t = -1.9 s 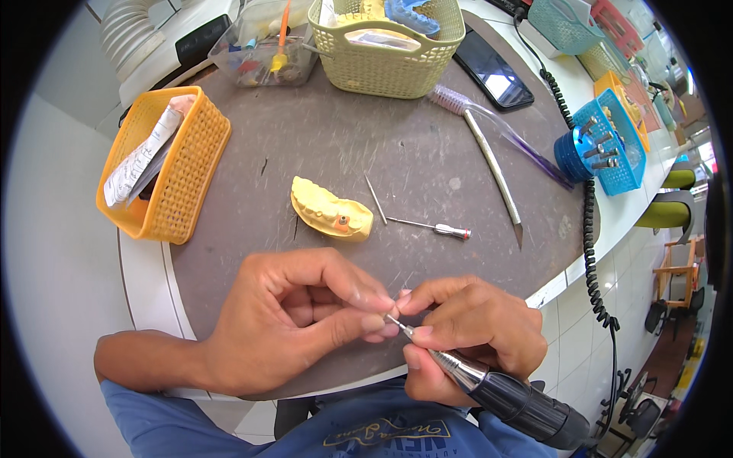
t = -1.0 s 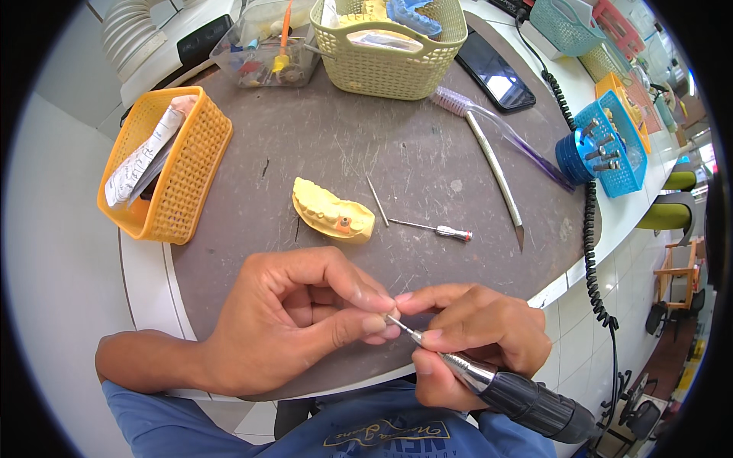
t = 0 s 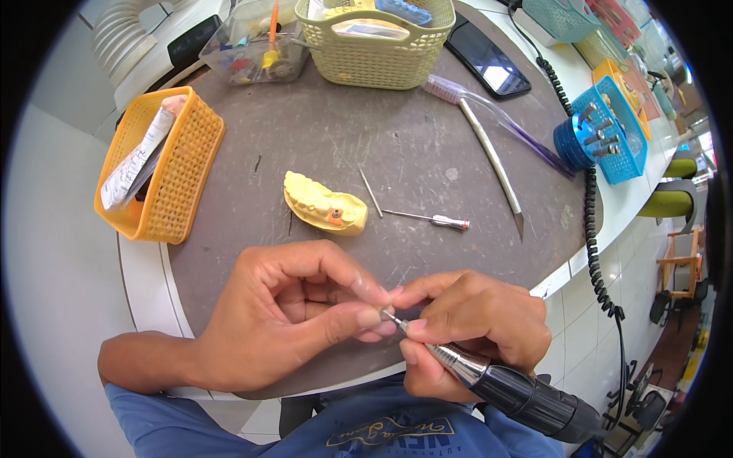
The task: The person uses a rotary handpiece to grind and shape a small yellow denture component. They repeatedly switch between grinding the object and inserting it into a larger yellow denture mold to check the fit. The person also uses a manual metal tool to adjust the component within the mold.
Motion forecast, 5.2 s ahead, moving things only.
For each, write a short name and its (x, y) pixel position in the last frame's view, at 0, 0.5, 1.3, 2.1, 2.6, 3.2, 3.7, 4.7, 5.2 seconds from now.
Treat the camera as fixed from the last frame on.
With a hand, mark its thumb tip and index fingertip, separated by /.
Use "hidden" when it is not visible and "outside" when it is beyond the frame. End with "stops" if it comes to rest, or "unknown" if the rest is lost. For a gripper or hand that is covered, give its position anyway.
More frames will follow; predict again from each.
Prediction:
left hand: (369, 319)/(371, 295) (364, 318)/(376, 300) (369, 321)/(379, 305) (367, 319)/(378, 304) (368, 323)/(380, 305) (366, 323)/(381, 306) (364, 326)/(378, 307) (365, 320)/(365, 299) (358, 315)/(366, 299)
right hand: (395, 342)/(413, 328) (396, 342)/(410, 332) (395, 341)/(413, 325) (408, 352)/(429, 332) (396, 346)/(413, 330) (395, 341)/(415, 330) (399, 348)/(415, 332) (396, 348)/(411, 340) (392, 344)/(409, 339)

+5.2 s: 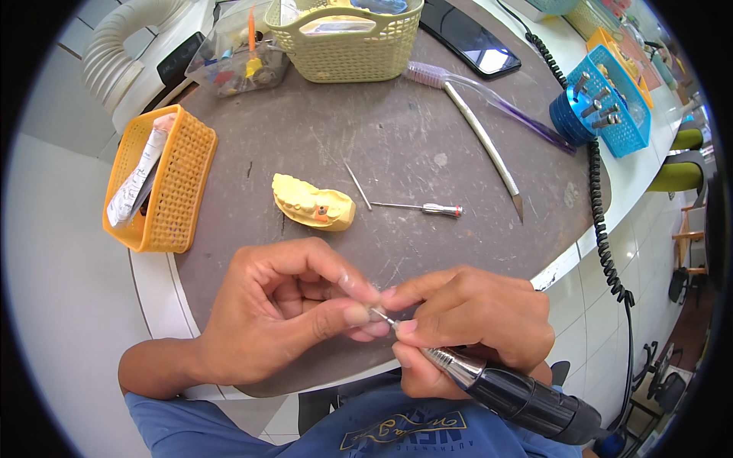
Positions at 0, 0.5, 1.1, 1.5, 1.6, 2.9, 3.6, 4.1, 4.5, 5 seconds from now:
black and silver rotary handpiece: (497, 387) (490, 389) (500, 381) (498, 384) (495, 384) (505, 374) (507, 374) (492, 393) (504, 383) (596, 333)
small tooth-shaped denture component: (373, 311) (371, 309) (375, 311) (376, 314) (372, 312) (374, 321) (376, 318) (374, 314) (376, 320) (365, 294)
left hand: (352, 311)/(360, 294) (352, 309)/(360, 292) (354, 313)/(362, 295) (354, 314)/(362, 295) (354, 313)/(362, 295) (358, 321)/(373, 304) (358, 321)/(371, 301) (360, 314)/(362, 297) (363, 319)/(368, 301) (352, 289)/(354, 271)
right hand: (388, 339)/(402, 333) (390, 340)/(401, 330) (393, 340)/(401, 328) (391, 340)/(401, 326) (388, 340)/(401, 325) (393, 342)/(406, 323) (392, 343)/(407, 325) (390, 339)/(403, 336) (394, 343)/(409, 334) (532, 338)/(528, 329)

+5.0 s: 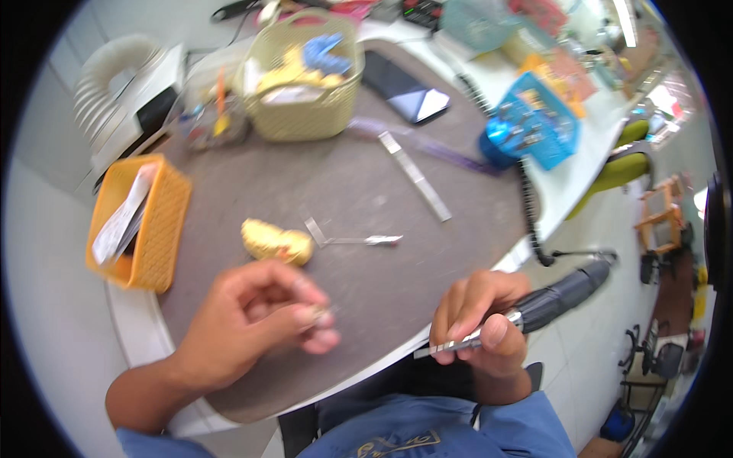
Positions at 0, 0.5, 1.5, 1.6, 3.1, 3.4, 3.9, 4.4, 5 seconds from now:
black and silver rotary handpiece: (525, 315) (582, 272) (496, 195) (444, 186) (415, 166) stops
small tooth-shaped denture component: (321, 314) (186, 242) (236, 222) (248, 225) (298, 263) (300, 268) (301, 271) (291, 273) (291, 273)
yellow denture mold: (276, 243) (276, 243) (276, 243) (276, 243) (277, 261) (278, 265) stops
left hand: (309, 310)/(310, 297) (185, 243)/(193, 220) (236, 229)/(229, 208) (246, 240)/(238, 221) (293, 280)/(288, 261) (296, 285)/(291, 266) (299, 288)/(294, 268) (295, 291)/(292, 259) (293, 290)/(291, 252)
right hand: (466, 329)/(464, 324) (554, 270)/(564, 241) (479, 239)/(501, 180) (447, 214)/(444, 163) (321, 276)/(326, 260) (322, 279)/(327, 263) (327, 281)/(328, 264) (342, 269)/(345, 236) (392, 244)/(391, 228)

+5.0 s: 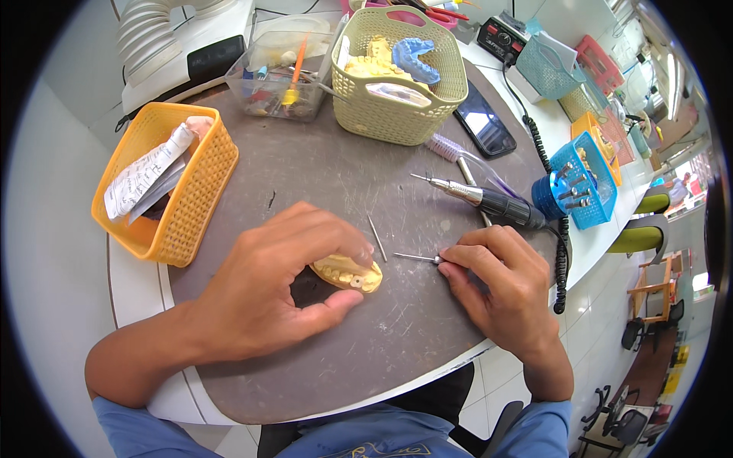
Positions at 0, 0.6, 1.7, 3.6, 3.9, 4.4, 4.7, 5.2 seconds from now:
small metal screwdriver with red band: (436, 260) (423, 282) hidden hidden hidden hidden (438, 258) (443, 283)
left hand: (343, 297)/(358, 259) (351, 289)/(358, 267) (351, 318)/(346, 312) (356, 303)/(364, 264) (355, 304)/(359, 270) (358, 306)/(362, 271) (355, 302)/(362, 272) (354, 304)/(355, 289)
right hand: (447, 270)/(453, 256) (434, 288)/(442, 275) (377, 298)/(383, 267) (406, 286)/(400, 278) (396, 286)/(390, 275) (391, 291)/(382, 278) (452, 262)/(453, 234) (459, 288)/(454, 271)

